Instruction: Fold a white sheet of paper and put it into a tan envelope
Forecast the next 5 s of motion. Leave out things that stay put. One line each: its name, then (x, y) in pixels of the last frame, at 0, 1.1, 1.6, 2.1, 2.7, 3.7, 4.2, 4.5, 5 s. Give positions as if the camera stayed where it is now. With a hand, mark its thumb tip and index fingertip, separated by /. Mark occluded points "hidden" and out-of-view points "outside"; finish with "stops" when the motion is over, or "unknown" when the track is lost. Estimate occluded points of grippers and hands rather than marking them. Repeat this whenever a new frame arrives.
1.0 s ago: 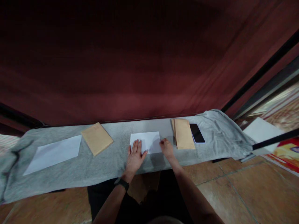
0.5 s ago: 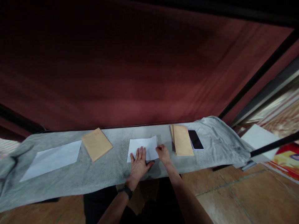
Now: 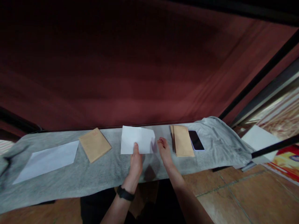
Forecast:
right hand: (157, 142)/(157, 141) (163, 156)/(163, 153) (145, 151)/(144, 145) (149, 151)/(150, 142) (158, 152)/(160, 145) (157, 164)/(160, 153) (156, 159)/(156, 151) (147, 153)/(147, 147) (148, 150)/(148, 143)

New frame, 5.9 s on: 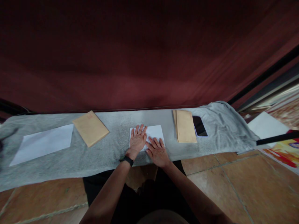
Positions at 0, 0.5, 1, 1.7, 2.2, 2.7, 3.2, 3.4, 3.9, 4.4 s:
left hand: (145, 135)/(146, 128) (146, 135)/(146, 128) (144, 147)/(145, 138) (146, 148)/(146, 139) (146, 148)/(147, 138) (143, 147)/(141, 137) (149, 141)/(147, 131) (153, 139)/(151, 130) (145, 138)/(141, 129) (142, 138)/(141, 129)
right hand: (147, 151)/(145, 143) (147, 158)/(144, 149) (151, 153)/(148, 147) (145, 137)/(144, 130) (152, 138)/(154, 129) (157, 140)/(159, 131) (158, 141)/(161, 132) (158, 141)/(161, 132) (158, 140)/(161, 131) (144, 140)/(145, 133)

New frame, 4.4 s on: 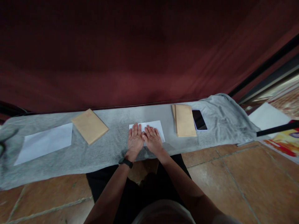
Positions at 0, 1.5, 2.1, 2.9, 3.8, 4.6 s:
left hand: (142, 134)/(140, 126) (141, 137)/(139, 128) (140, 130)/(139, 124) (135, 130)/(133, 132) (141, 139)/(141, 132) (136, 150)/(140, 138)
right hand: (144, 136)/(145, 129) (157, 136)/(158, 129) (150, 131)/(152, 123) (163, 135)/(163, 127) (158, 148)/(151, 140) (161, 142)/(153, 136)

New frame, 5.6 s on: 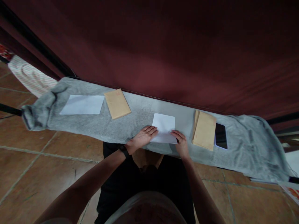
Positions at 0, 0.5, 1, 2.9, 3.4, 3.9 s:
folded white sheet of paper: (164, 129) (165, 121) (164, 121) (169, 123) (165, 123) (163, 123)
left hand: (150, 136)/(159, 133) (154, 124)/(153, 116) (162, 126)/(165, 119) (160, 124)/(156, 114) (162, 128)/(165, 120) (160, 126)/(159, 118)
right hand: (177, 139)/(170, 134) (175, 129)/(175, 125) (166, 123)/(164, 118) (171, 127)/(167, 129) (165, 123)/(162, 118) (163, 125)/(165, 118)

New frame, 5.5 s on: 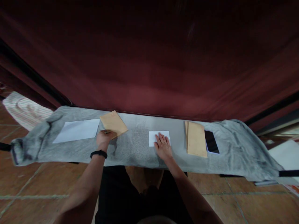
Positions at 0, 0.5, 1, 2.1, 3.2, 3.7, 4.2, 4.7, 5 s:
tan envelope: hidden (129, 144) (137, 148) (147, 157) (156, 159) (155, 159) (145, 154) (134, 149) (133, 149)
right hand: (155, 143)/(156, 136) (152, 145)/(150, 140) (156, 152)/(154, 150) (165, 156)/(160, 156) unknown

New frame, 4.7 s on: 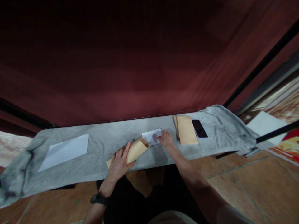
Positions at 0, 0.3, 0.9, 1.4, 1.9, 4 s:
folded white sheet of paper: (152, 137) (153, 136) (156, 141) (157, 144) (153, 143) hidden
tan envelope: (128, 154) (128, 154) (129, 155) (130, 155) (134, 153) (148, 137)
left hand: (132, 160)/(129, 144) (133, 160)/(129, 144) (135, 162)/(130, 144) (136, 162)/(130, 144) (139, 161)/(135, 143) unknown
right hand: (157, 138)/(162, 133) (160, 136)/(161, 134) (165, 140)/(166, 143) (166, 141)/(167, 144) (156, 145)/(156, 149) (162, 148)/(161, 141)

